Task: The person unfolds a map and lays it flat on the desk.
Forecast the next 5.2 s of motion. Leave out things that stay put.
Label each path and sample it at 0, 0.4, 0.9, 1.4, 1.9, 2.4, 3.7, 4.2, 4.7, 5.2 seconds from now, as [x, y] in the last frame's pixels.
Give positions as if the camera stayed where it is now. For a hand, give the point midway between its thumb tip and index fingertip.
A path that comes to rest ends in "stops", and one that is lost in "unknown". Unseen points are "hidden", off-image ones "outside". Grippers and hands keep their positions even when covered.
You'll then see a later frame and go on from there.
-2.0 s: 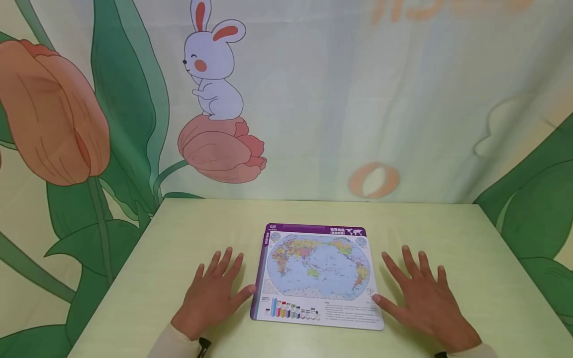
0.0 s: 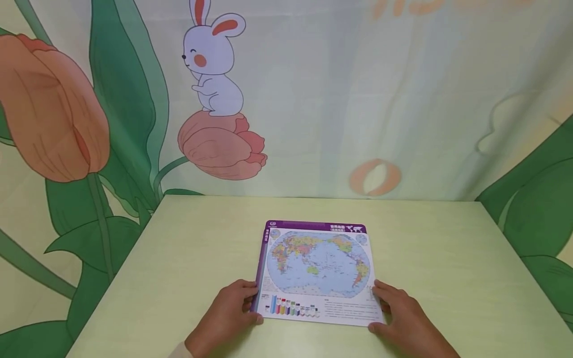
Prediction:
left hand: [264, 293] [264, 293] [264, 295] [268, 308] [277, 317] [284, 325] [260, 274] [251, 255] [253, 245] [254, 247]
right hand: [362, 298] [362, 299] [364, 300] [367, 290] [368, 277] [369, 269] [320, 301] [294, 321] [286, 324] [286, 326]

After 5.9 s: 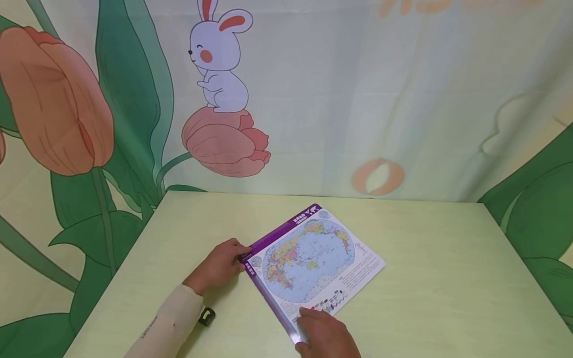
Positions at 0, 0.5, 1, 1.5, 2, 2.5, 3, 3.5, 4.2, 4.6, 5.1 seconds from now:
left hand: [252, 251] [252, 257] [252, 265] [255, 286] [261, 298] [260, 293] stops
right hand: [299, 330] [309, 327] [316, 308] [328, 299] [336, 292] [333, 295] [316, 297] [293, 294] [277, 294] [279, 292] [284, 289]

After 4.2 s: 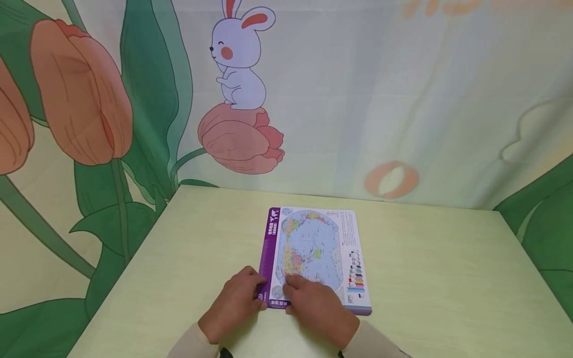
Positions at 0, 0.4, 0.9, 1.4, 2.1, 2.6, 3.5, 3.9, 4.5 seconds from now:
folding world map with purple border: [314, 258] [314, 257] [315, 257] [316, 257] [315, 257] [316, 256] [313, 257] [328, 258] [358, 265]
left hand: [269, 283] [269, 284] [268, 286] [267, 286] [267, 286] [267, 285] [245, 280] [235, 281] [235, 283]
right hand: [286, 291] [287, 289] [293, 287] [310, 286] [342, 288] [351, 286] [382, 281] [415, 292] [487, 324]

